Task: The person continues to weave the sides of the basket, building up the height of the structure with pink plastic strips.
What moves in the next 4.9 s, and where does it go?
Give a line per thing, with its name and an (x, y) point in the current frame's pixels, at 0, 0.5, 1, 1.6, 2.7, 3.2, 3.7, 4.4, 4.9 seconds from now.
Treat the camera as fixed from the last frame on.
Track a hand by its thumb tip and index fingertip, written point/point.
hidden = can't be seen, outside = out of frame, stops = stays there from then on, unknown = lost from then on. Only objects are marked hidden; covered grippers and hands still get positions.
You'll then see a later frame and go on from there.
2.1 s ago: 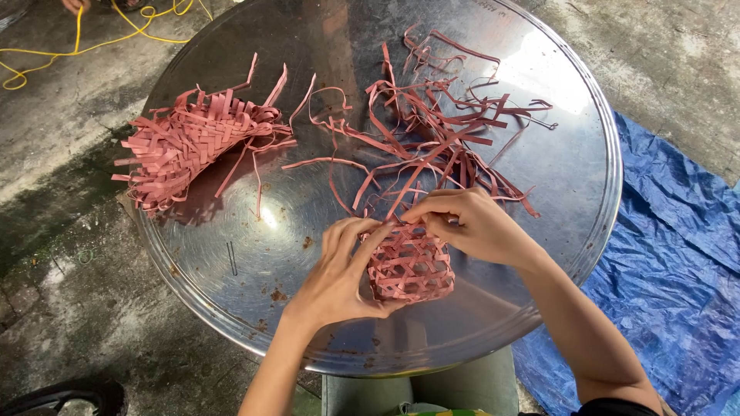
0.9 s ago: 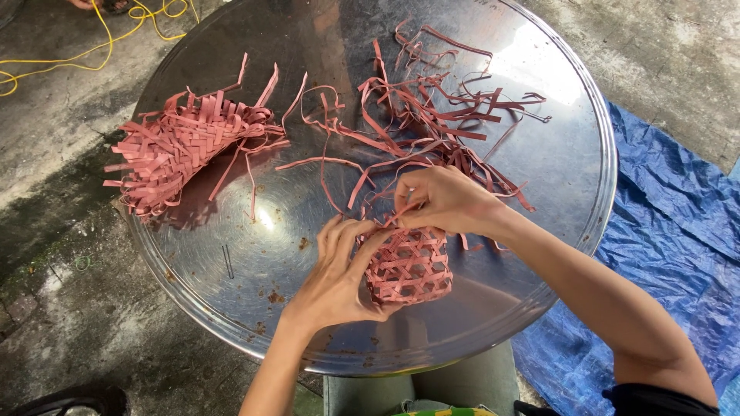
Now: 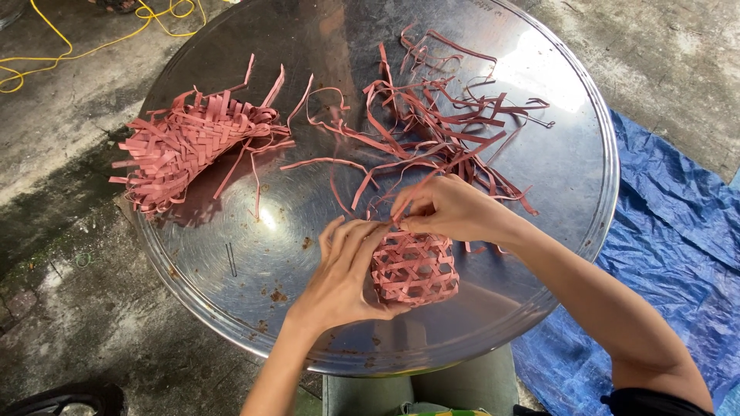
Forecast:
small pink open-weave basket: (414, 268) (416, 269) (415, 266) (416, 266) (426, 270) (427, 275) stops
left hand: (407, 309)/(391, 228) (410, 314)/(395, 229) (415, 313)/(390, 223) (413, 306)/(380, 215) (412, 316)/(400, 239) (413, 317)/(403, 241) (416, 322)/(404, 243) (401, 317)/(407, 240) (401, 319)/(410, 243)
right hand: (407, 222)/(393, 219) (407, 225)/(405, 228) (407, 226)/(402, 222) (405, 227)/(412, 188) (454, 220)/(437, 229) (407, 224)/(398, 210) (430, 235)/(427, 236) (434, 220)/(418, 215) (423, 226)/(432, 225)

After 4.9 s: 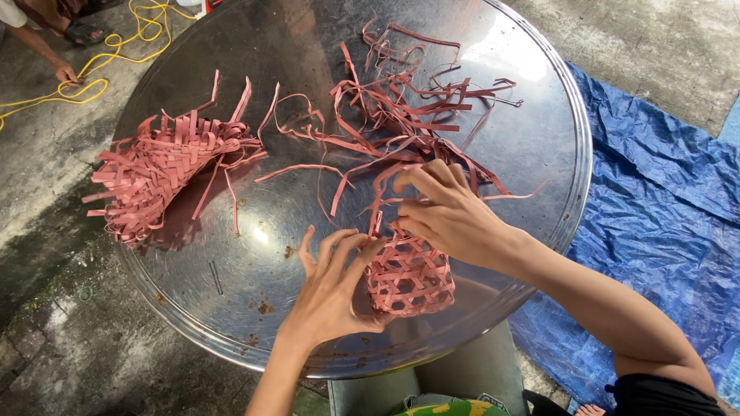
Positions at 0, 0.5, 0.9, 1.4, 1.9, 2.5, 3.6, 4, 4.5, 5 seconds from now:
small pink open-weave basket: (409, 275) (400, 284) (389, 287) (389, 291) (389, 294) (386, 296) (395, 297) (395, 292) (402, 295) (406, 297)
left hand: (389, 317)/(387, 242) (378, 325)/(363, 255) (378, 341)/(349, 257) (387, 301)/(370, 257) (414, 343)/(372, 254) (381, 308)/(362, 257) (408, 347)/(367, 259) (407, 344)/(371, 257) (390, 253)/(383, 251) (392, 258)/(384, 250)
right hand: (396, 223)/(405, 221) (422, 258)/(426, 239) (409, 259)/(409, 249) (406, 261)/(406, 253) (412, 253)/(404, 256) (398, 262)/(400, 256) (397, 251)/(393, 250) (400, 239)/(394, 229) (398, 241)/(394, 237) (412, 240)/(409, 228)

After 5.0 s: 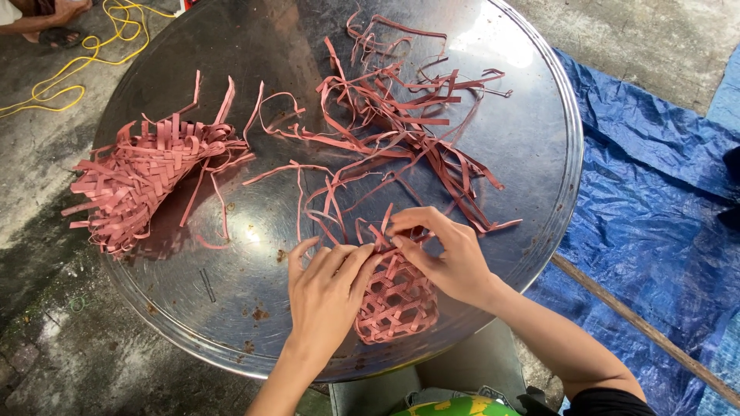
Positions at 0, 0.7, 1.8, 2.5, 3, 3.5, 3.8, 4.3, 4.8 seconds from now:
small pink open-weave basket: (393, 297) (398, 298) (399, 294) (402, 293) stops
left hand: (378, 258)/(370, 250) (378, 263)/(368, 262) (354, 287)/(362, 267) (360, 282)/(356, 269) (356, 287)/(366, 266) (360, 278)/(373, 259) (361, 280)/(372, 264) (355, 279)/(368, 268) (361, 272)/(370, 266)
right hand: (398, 238)/(393, 227) (399, 253)/(394, 253) (399, 255)/(392, 249) (415, 248)/(405, 246) (414, 255)/(403, 254) (415, 253)/(400, 255) (429, 249)/(414, 226) (418, 260)/(415, 234) (410, 253)/(401, 250)

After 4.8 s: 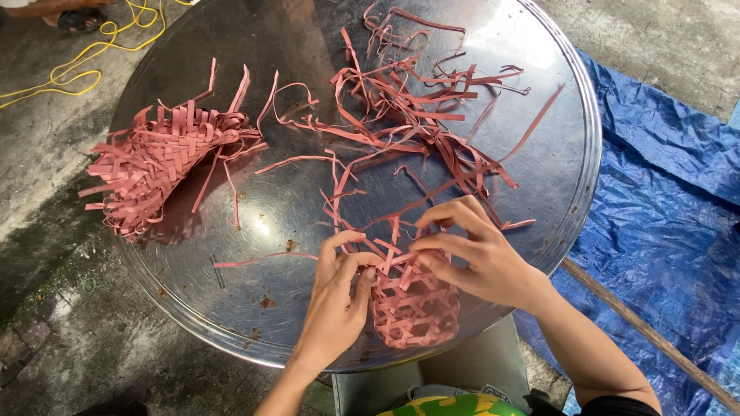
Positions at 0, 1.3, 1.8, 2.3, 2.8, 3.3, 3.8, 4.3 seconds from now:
small pink open-weave basket: (414, 300) (418, 307) (422, 308) (424, 306) (428, 299) (417, 284) (413, 267) (415, 273)
left hand: (371, 271)/(380, 265) (362, 284)/(377, 264) (366, 286)/(371, 256) (367, 272)/(360, 279) (366, 275)/(375, 270) (362, 249)/(366, 247) (378, 235)/(382, 223) (383, 240)/(381, 233)
right hand: (422, 255)/(413, 252) (422, 260)/(429, 262) (422, 261)/(429, 265) (420, 263)/(418, 247) (391, 260)/(408, 263) (394, 235)/(405, 233) (398, 220)/(416, 226) (404, 225)/(409, 231)

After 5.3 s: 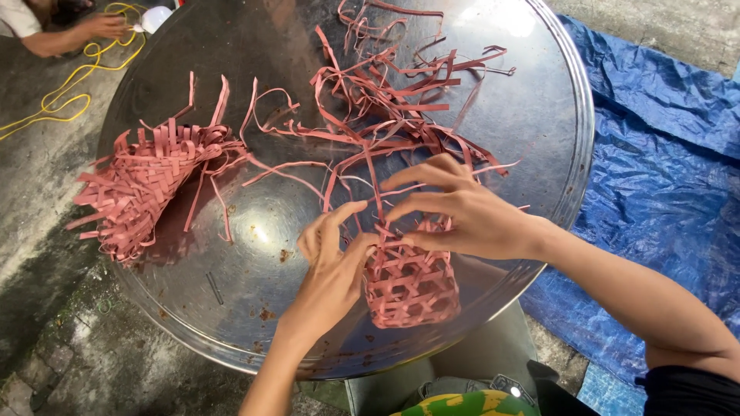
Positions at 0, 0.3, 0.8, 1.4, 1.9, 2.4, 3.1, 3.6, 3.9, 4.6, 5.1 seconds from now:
small pink open-weave basket: (410, 282) (406, 279) (387, 284) (388, 294) (391, 293) (387, 283) (385, 284) (385, 290) (385, 287) (387, 287) (381, 295)
left hand: (365, 251)/(377, 249) (357, 256)/(366, 245) (382, 251)/(363, 218) (395, 257)/(382, 240) (398, 262)/(385, 244) (383, 254)/(371, 239) (376, 254)/(365, 237) (384, 260)/(371, 243) (381, 256)/(366, 242) (378, 245)/(361, 236) (390, 259)/(361, 234)
right hand: (402, 238)/(389, 225) (464, 241)/(462, 217) (419, 251)/(418, 243) (428, 233)/(415, 246) (421, 241)/(430, 246) (429, 266)/(426, 235) (430, 257)/(429, 246) (418, 222)/(420, 230) (412, 223)/(434, 232) (432, 256)/(436, 257) (432, 253)/(423, 249)

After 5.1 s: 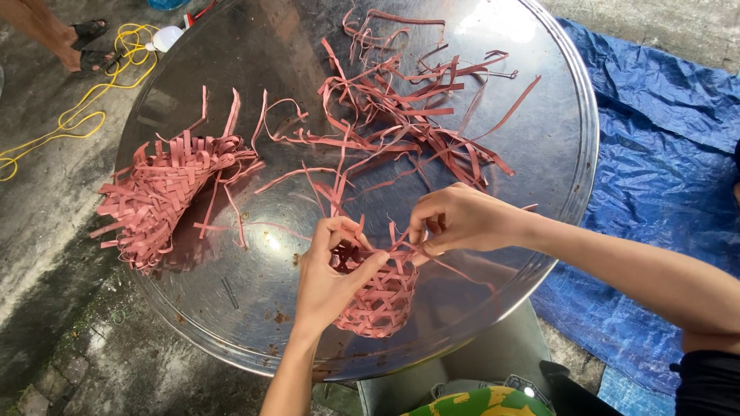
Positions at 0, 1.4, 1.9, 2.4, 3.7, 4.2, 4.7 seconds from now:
small pink open-weave basket: (376, 292) (378, 286) (377, 285) (382, 284) (386, 288) (384, 293) (366, 270)
left hand: (383, 257)/(355, 234) (409, 322)/(361, 245) (402, 327)/(356, 248) (409, 328)/(362, 248) (406, 331)/(376, 247) (404, 330)/(368, 255) (396, 279)/(403, 254)
right hand: (425, 251)/(416, 247) (398, 334)/(387, 245) (410, 331)/(380, 244) (392, 222)/(390, 227) (396, 236)/(402, 209) (385, 271)/(380, 254) (401, 243)/(392, 241)

